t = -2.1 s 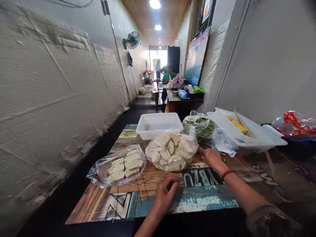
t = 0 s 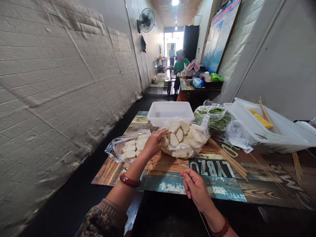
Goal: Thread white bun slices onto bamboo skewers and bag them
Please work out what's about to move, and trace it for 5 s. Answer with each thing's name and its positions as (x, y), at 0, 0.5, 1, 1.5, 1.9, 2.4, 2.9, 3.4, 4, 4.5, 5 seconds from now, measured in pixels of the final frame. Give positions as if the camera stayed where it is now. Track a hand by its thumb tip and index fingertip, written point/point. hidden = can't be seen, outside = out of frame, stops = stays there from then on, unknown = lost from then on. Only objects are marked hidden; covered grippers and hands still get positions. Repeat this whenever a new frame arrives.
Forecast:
bamboo skewer: (192, 196) (194, 193) (191, 189) (188, 185) (189, 185) (191, 194) (185, 205) (183, 205) (183, 201) (183, 198) (185, 199)
white bun slice: hidden hidden hidden (178, 120) (180, 117) (163, 149) (160, 162) (159, 163) (158, 165) (160, 168) (163, 170)
left hand: (163, 138)/(169, 132) (168, 133)/(169, 133) (178, 124)/(175, 121) (181, 124)/(183, 119) (180, 118)/(177, 118) (163, 150)/(162, 148) (160, 160)/(162, 157) (158, 161)/(162, 157) (158, 164)/(161, 157) (161, 167)/(164, 161) (160, 167)/(164, 158)
right hand: (183, 173)/(181, 177) (185, 172)/(181, 178) (184, 172)/(180, 178) (184, 172)/(181, 179) (184, 172)/(180, 179) (185, 176)/(180, 176) (178, 193)/(171, 180) (176, 194)/(170, 180) (176, 192)/(171, 180) (175, 190)/(169, 182) (179, 193)/(173, 184)

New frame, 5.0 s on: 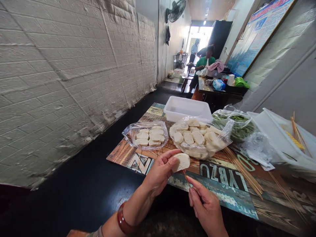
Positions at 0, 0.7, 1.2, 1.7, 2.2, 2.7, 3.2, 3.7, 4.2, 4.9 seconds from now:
bamboo skewer: (196, 196) (199, 202) (198, 203) (197, 200) (197, 196) (198, 189) (201, 190) (201, 191) (202, 202) (198, 201)
white bun slice: (181, 162) (187, 173) (188, 175) (188, 175) (188, 169) (189, 162) (190, 163) (191, 164) (189, 172) (184, 173)
white bun slice: hidden hidden hidden hidden hidden hidden (180, 132) (180, 131) (180, 149) (177, 153)
left hand: (179, 158)/(181, 151) (189, 175)/(192, 167) (190, 177)/(193, 170) (190, 177)/(191, 161) (191, 166)/(192, 165) (182, 138)/(185, 137) (178, 136)/(184, 133) (180, 134)/(176, 131) (181, 146)/(182, 145) (178, 150)/(181, 148)
right hand: (190, 188)/(184, 178) (194, 193)/(187, 194) (193, 192)/(186, 195) (191, 188)/(186, 197) (191, 186)/(184, 188) (194, 176)/(187, 176) (196, 177)/(188, 178) (196, 177)/(188, 178) (195, 189)/(186, 190) (191, 191)/(182, 185)

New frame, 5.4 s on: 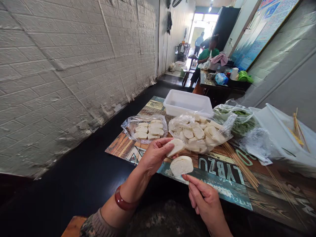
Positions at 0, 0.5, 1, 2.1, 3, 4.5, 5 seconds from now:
bamboo skewer: (195, 193) (195, 192) (194, 191) (195, 193) hidden (204, 184) (205, 182)
white bun slice: (182, 166) (181, 165) (181, 165) (185, 170) hidden (193, 164) (195, 163)
white bun slice: (175, 147) (176, 150) (177, 151) (179, 156) (188, 177) (189, 153) (190, 152)
left hand: (176, 145)/(179, 141) (178, 148)/(180, 143) (180, 150)/(181, 143) (185, 160)/(186, 157) (198, 188)/(199, 186) (182, 130)/(185, 131) (177, 127)/(178, 127)
right hand: (188, 183)/(179, 177) (188, 182)/(180, 178) (188, 180)/(179, 177) (189, 183)/(182, 186) unknown

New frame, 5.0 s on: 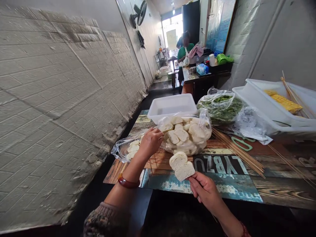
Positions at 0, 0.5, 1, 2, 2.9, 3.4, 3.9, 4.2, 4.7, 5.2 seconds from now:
bamboo skewer: (198, 189) (199, 189) (198, 189) (197, 190) (195, 189) (194, 189) (191, 202) (189, 206) (186, 207) (184, 207)
white bun slice: (185, 171) (185, 171) (185, 171) (187, 172) (185, 172) (184, 171) (180, 183) (178, 189) (177, 188) (174, 188)
white bun slice: (178, 160) (179, 160) (179, 160) (182, 160) (180, 161) (179, 160) (174, 171) (170, 176) stops
small white bun slice: hidden hidden hidden hidden (159, 136) (152, 138) (155, 154) (155, 157) (157, 161) (154, 160)
left hand: (162, 138)/(164, 137) (159, 137)/(160, 138) (157, 137)/(162, 135) (161, 141)/(164, 139) (162, 144)/(163, 138) (154, 141)/(154, 135) (157, 161)/(155, 147) (153, 158)/(156, 152) (152, 161)/(155, 153) (149, 159)/(151, 156)
right hand: (189, 177)/(184, 182) (190, 177)/(184, 182) (189, 177)/(184, 182) (188, 179)/(185, 183) (186, 179)/(185, 183) (186, 178)/(185, 182) (183, 190)/(180, 195) (180, 196)/(177, 200) (178, 195)/(176, 200) (176, 197)/(175, 201)

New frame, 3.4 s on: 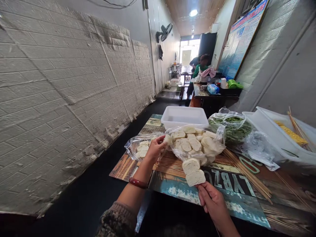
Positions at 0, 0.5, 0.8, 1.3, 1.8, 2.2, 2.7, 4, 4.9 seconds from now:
bamboo skewer: (204, 197) (203, 209) (200, 212) (198, 212) (196, 212) (195, 211) (195, 211) (192, 210) (192, 209)
white bun slice: (196, 178) (192, 188) (189, 193) (188, 192) (186, 192) (185, 192) (186, 190) (181, 189) (180, 188)
white bun slice: (191, 166) (186, 175) (182, 179) (182, 177) (180, 178) (180, 178) (181, 176) (176, 176) (176, 175)
small white bun slice: (167, 140) (173, 155) (174, 157) (175, 161) (172, 160) (172, 160) (175, 163) (170, 163) (169, 164)
left hand: (169, 143)/(169, 137) (176, 161)/(172, 148) (174, 157)/(173, 153) (172, 160)/(172, 153) (169, 158)/(168, 156) (169, 159)/(168, 156) (175, 163)/(172, 159) (172, 160)/(175, 160) (171, 162)/(172, 156)
right hand: (198, 184)/(194, 189) (196, 194)/(190, 200) (193, 200)/(187, 205) (191, 198)/(186, 205) (189, 200)/(184, 206) (188, 199)/(184, 205) (187, 197)/(184, 205) (189, 207)/(184, 215) (188, 205)/(184, 213)

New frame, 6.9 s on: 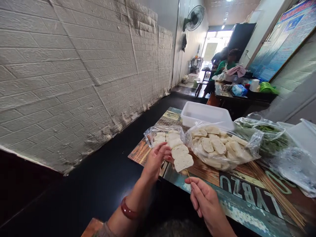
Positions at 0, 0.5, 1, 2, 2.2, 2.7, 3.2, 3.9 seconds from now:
bamboo skewer: (193, 186) (165, 153) (156, 151) (153, 156) (153, 157) (154, 156) (154, 156) (156, 152)
white bun slice: (184, 163) (160, 143) (155, 140) (153, 143) (152, 144) (153, 145) (153, 144) (155, 142)
white bun slice: (180, 152) (159, 137) (154, 135) (154, 138) (153, 138) (153, 138) (153, 138) (154, 135)
small white bun slice: (176, 144) (158, 133) (154, 131) stops
left hand: (166, 146)/(168, 143) (152, 134)/(150, 133) (149, 129)/(150, 132) (149, 136)/(151, 136) (142, 129)/(141, 129) (150, 125)/(151, 128) (148, 124)/(149, 126) (150, 127)/(151, 129)
right hand: (191, 181)/(185, 184) (162, 152)/(162, 156) (151, 148)/(152, 152) (150, 151)/(148, 153) (150, 155)/(150, 156) (151, 155)/(152, 156) (151, 155)/(152, 157) (153, 150)/(153, 154)

